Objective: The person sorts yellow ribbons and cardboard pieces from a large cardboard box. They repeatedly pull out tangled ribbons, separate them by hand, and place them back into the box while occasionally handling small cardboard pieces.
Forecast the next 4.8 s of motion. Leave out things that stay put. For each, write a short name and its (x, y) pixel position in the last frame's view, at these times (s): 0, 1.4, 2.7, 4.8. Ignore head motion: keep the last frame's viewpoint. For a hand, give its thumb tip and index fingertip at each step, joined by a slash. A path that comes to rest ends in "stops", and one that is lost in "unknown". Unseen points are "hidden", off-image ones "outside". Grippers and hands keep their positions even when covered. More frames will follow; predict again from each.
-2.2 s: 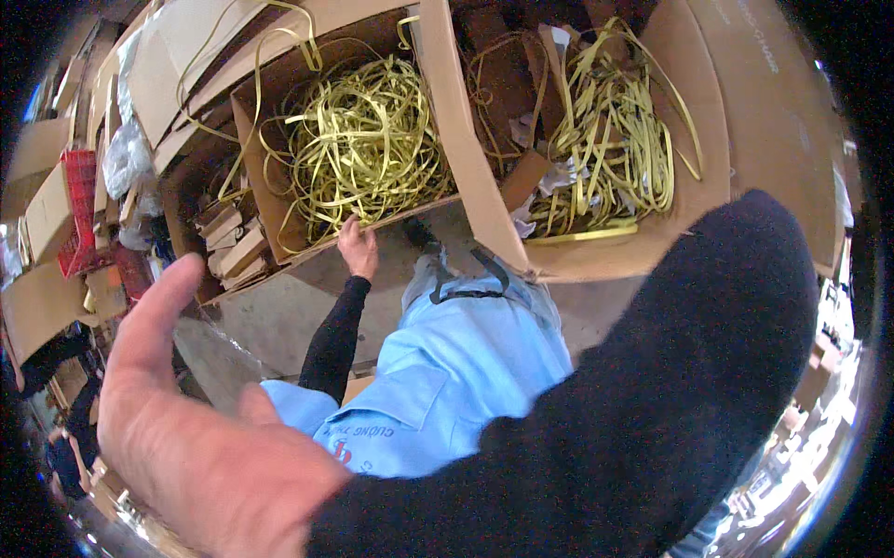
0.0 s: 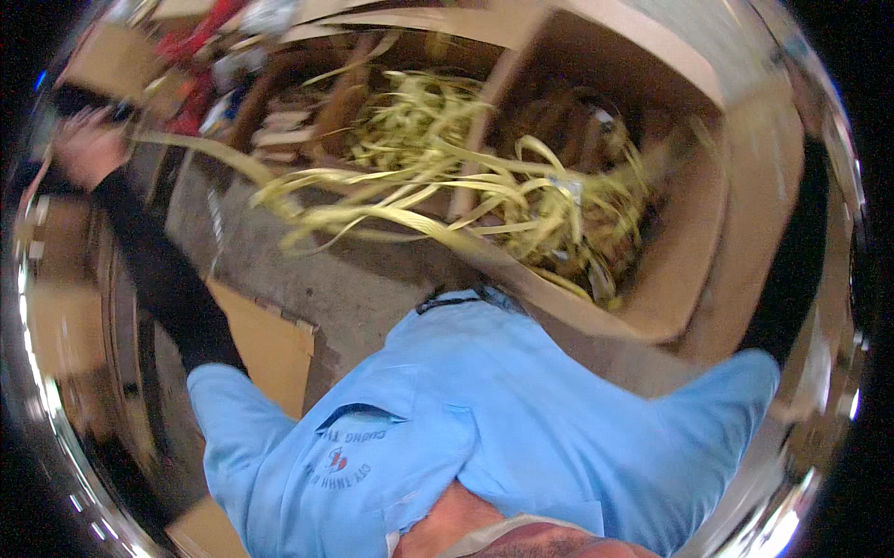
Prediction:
tangled bunch of yellow ribbons: (517, 195) (605, 141) (692, 136) hidden
single long yellow ribbon: (223, 153) (233, 354) hidden hidden
white paper label: (566, 190) hidden (624, 213) hidden
right hand: (746, 40)/(753, 36) (635, 75)/(624, 64) unknown

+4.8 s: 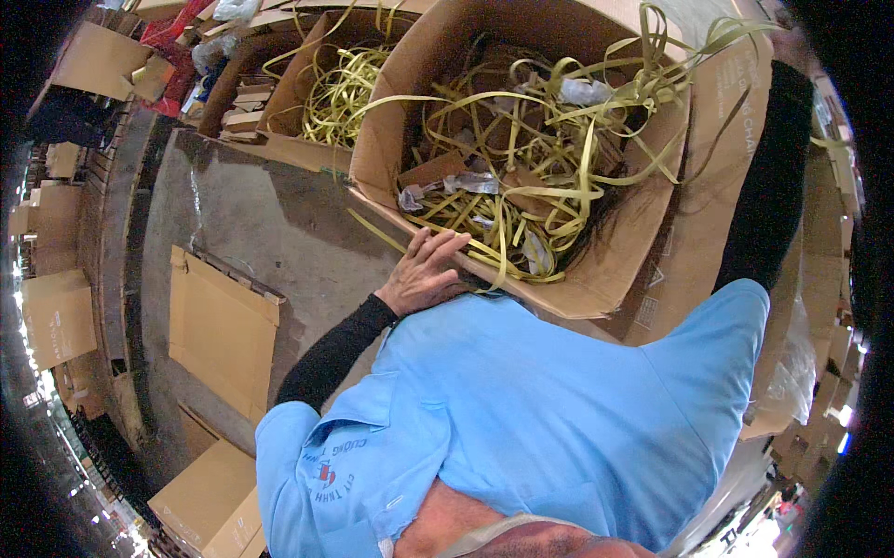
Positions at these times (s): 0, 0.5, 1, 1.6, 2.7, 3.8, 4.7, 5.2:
tangled bunch of yellow ribbons: hidden hidden (542, 16) (335, 43) (368, 80) (391, 145) (468, 125) (441, 98)
white paper label: hidden hidden (574, 101) (305, 114) (448, 113) hidden (848, 196) hidden
left hand: (463, 287)/(450, 270) (533, 286)/(529, 253) outside/(556, 4) outside (231, 32)/(236, 27) (168, 198)/(186, 216) (403, 65)/(404, 63) (388, 18)/(440, 34)

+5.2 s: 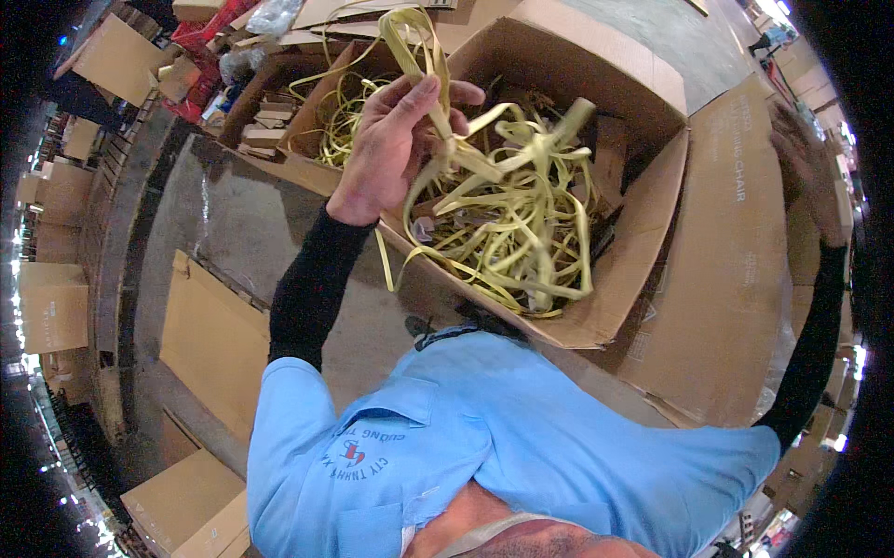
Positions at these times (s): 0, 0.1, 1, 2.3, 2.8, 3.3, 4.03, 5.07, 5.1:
tangled bunch of yellow ribbons: (461, 146) (462, 152) (417, 143) (594, 95) (577, 56) (491, 118) (364, 134) (402, 247) (403, 250)
left hand: (424, 73)/(464, 90) (424, 72)/(477, 87) (395, 185)/(371, 143) (469, 284)/(468, 271) (369, 187)/(342, 148) (482, 180)/(461, 116) (417, 135)/(417, 108) (400, 266)/(388, 252) (404, 268)/(392, 256)
right hand: (776, 135)/(777, 108) (694, 153)/(685, 85) (425, 164)/(406, 144) (709, 30)/outside (655, 28)/outside (508, 105)/(437, 94) (427, 206)/(431, 131) (430, 253)/(422, 243) (432, 259)/(424, 248)

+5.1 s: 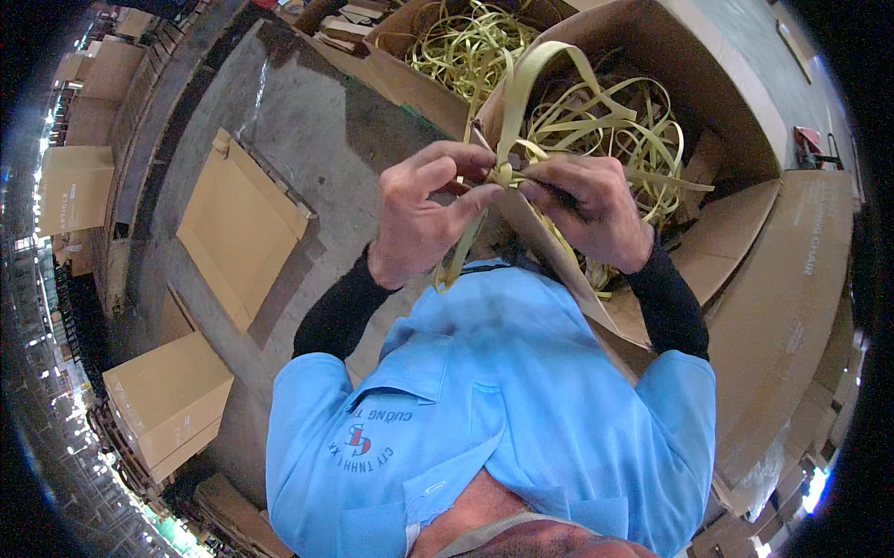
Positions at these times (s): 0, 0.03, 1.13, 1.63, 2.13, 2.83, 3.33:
tangled bunch of yellow ribbons: (503, 170) (502, 173) (495, 272) (478, 262) (488, 247) stops
left hand: (495, 190)/(486, 171) (497, 193)/(488, 176) (492, 295)/(469, 284) (479, 284)/(466, 277) (487, 269)/(467, 262) (488, 273)/(454, 268) (481, 272)/(481, 253)
right hand: (532, 187)/(527, 173) (531, 194)/(527, 180) (524, 296)/(516, 282) (511, 294)/(506, 278) (512, 269)/(504, 254) (523, 274)/(523, 269) (516, 272)/(504, 258)

